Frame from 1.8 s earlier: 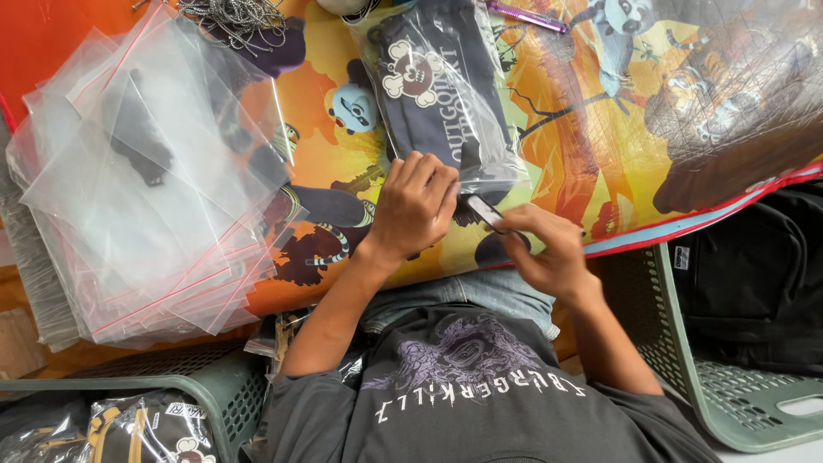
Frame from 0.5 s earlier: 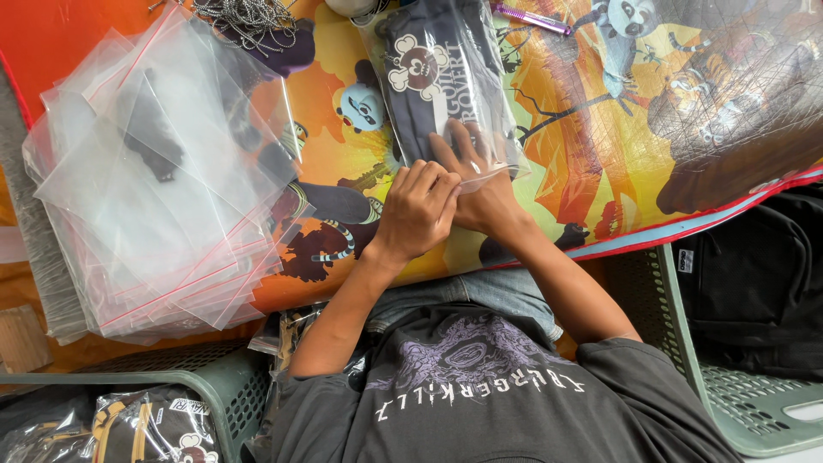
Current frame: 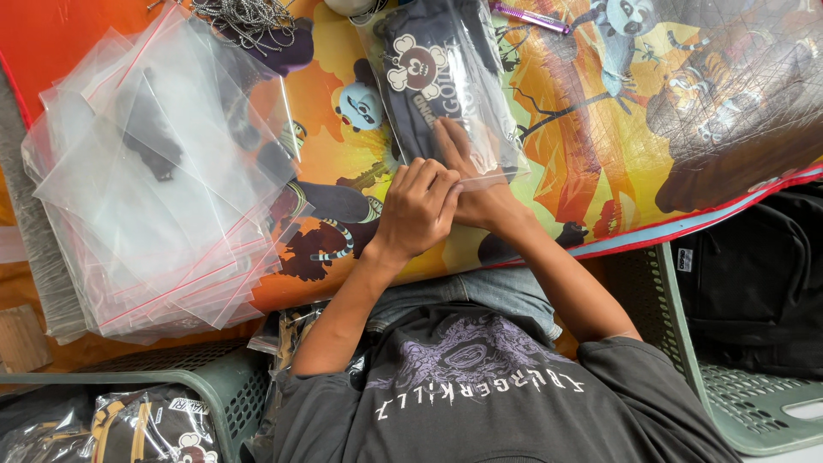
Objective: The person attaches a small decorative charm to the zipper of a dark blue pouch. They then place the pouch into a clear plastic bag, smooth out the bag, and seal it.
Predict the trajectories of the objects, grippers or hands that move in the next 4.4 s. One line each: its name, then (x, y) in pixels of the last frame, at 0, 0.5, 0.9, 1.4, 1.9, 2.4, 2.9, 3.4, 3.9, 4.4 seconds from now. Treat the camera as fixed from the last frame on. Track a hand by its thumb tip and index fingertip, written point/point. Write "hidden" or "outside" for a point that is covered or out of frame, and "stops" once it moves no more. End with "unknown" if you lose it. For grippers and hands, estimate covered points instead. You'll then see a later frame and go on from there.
small black charm with white lettering: (424, 109) (437, 115) (437, 115) (434, 111) (440, 111) (443, 122) (444, 120) (445, 117) (449, 118) (446, 112)
dark blue printed pouch: (437, 85) (446, 96) (446, 96) (445, 94) (452, 94) (452, 104) (456, 98) (459, 97) (462, 97) (466, 94)
clear plastic bag: (444, 90) (448, 95) (450, 98) (445, 94) (451, 94) (452, 104) (455, 97) (459, 98) stops
left hand: (460, 183)/(456, 182) (455, 194)/(446, 182) (464, 197)/(441, 186) (462, 187)/(445, 191) (456, 190)/(434, 185) (447, 215)/(442, 198) (474, 195)/(461, 188) (474, 193)/(457, 192) (493, 198)/(465, 186) (472, 182)/(461, 187)
right hand: (428, 199)/(436, 124) (458, 211)/(484, 166) (499, 194)/(508, 145) (509, 174)/(509, 166) (502, 188)/(512, 165) (527, 178)/(527, 178) (527, 179)/(529, 183) (545, 181)/(545, 183) (542, 183)/(541, 187) (546, 193)/(547, 200)

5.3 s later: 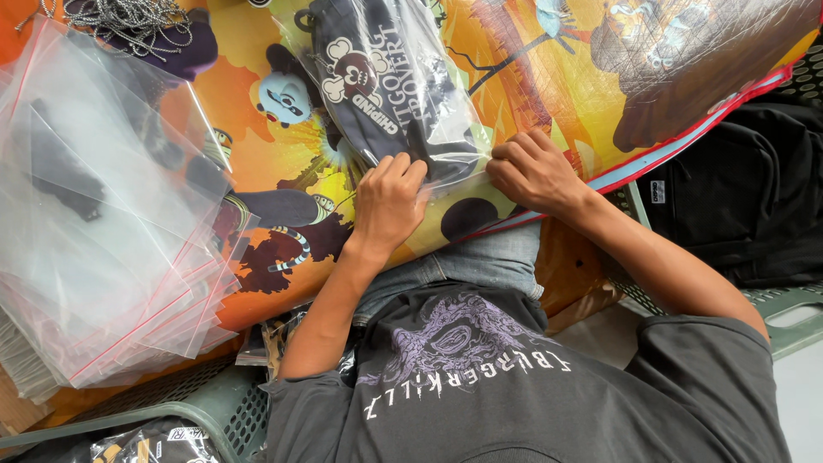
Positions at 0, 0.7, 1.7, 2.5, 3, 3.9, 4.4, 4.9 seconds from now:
left hand: (432, 188)/(416, 186) (434, 183)/(418, 181) (445, 165)/(420, 171) (433, 174)/(420, 172) (431, 184)/(415, 174) (429, 179)/(412, 177) stops
right hand: (491, 165)/(491, 165) (481, 170)/(479, 169) (474, 178)/(474, 177) (460, 179)/(466, 175) (460, 176)/(463, 172) (449, 179)/(456, 172) stops

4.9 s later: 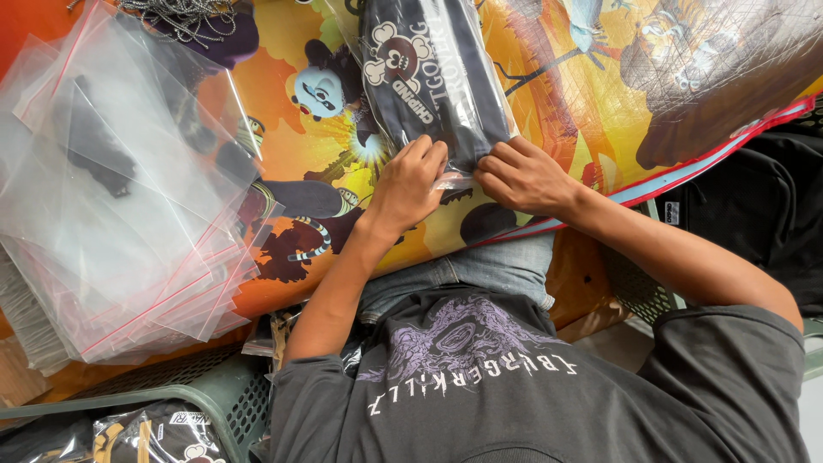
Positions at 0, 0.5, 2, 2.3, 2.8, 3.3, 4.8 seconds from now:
left hand: (453, 173)/(437, 173) (444, 180)/(435, 176) (431, 178)/(427, 174) (431, 179)/(427, 174) (433, 179)/(423, 173) (424, 183)/(416, 177) (425, 190)/(418, 180)
right hand: (479, 177)/(484, 176) (470, 176)/(477, 174) (469, 175)/(477, 174) (463, 180)/(470, 178) (456, 173)/(466, 174) (455, 175)/(465, 175) (438, 180)/(450, 182)

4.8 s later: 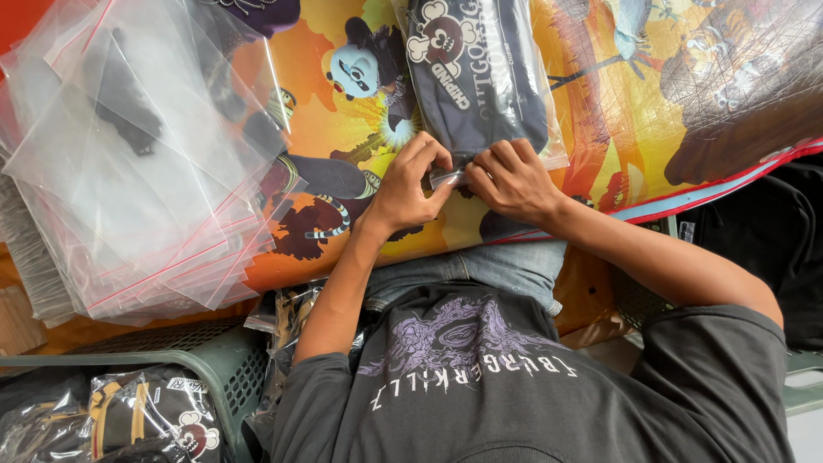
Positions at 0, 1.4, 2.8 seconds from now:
dark blue printed pouch: (473, 62) (472, 63) (489, 103)
clear plastic bag: (478, 68) (477, 70) (480, 113)
left hand: (453, 179)/(448, 168) (453, 184)/(451, 170) (481, 177)/(492, 123)
right hand: (469, 169)/(480, 173) (458, 175)/(466, 178) (532, 63)/(549, 61)

